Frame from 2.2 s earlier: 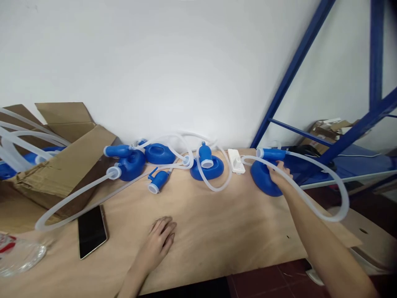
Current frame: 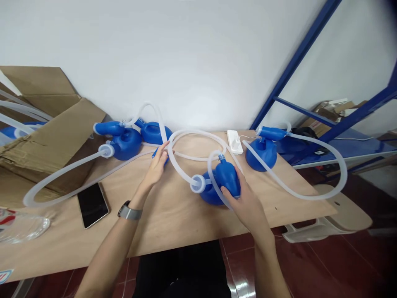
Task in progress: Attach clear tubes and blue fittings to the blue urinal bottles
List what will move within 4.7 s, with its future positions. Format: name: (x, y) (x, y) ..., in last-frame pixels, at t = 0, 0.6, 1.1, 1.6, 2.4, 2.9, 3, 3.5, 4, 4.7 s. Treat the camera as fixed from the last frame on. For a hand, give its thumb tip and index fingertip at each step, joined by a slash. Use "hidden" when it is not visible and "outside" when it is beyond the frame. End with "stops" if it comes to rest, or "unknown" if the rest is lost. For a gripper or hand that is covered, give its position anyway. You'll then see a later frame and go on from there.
blue urinal bottle with fitting: (218, 185) (227, 194) (204, 187) (205, 194) (203, 192) (203, 186) (202, 183) stops
clear corrugated tube: (202, 134) (208, 136) (201, 134) (208, 132) (210, 153) (208, 157) stops
left hand: (166, 152)/(169, 142) (162, 155)/(167, 160) (182, 187)/(177, 173) (185, 187)/(190, 180) (160, 174)/(162, 180) (155, 184)/(151, 177) (163, 203)/(161, 180) (180, 179)/(171, 186) (181, 177)/(167, 186) (182, 178)/(165, 187)
right hand: (223, 185)/(234, 166) (231, 193)/(246, 174) (225, 172)/(217, 160) (207, 173)/(203, 181) (207, 170)/(201, 174) (206, 165)/(199, 167) (205, 162)/(199, 165) (204, 162)/(198, 163) (204, 163)/(197, 165) (204, 165)/(198, 166)

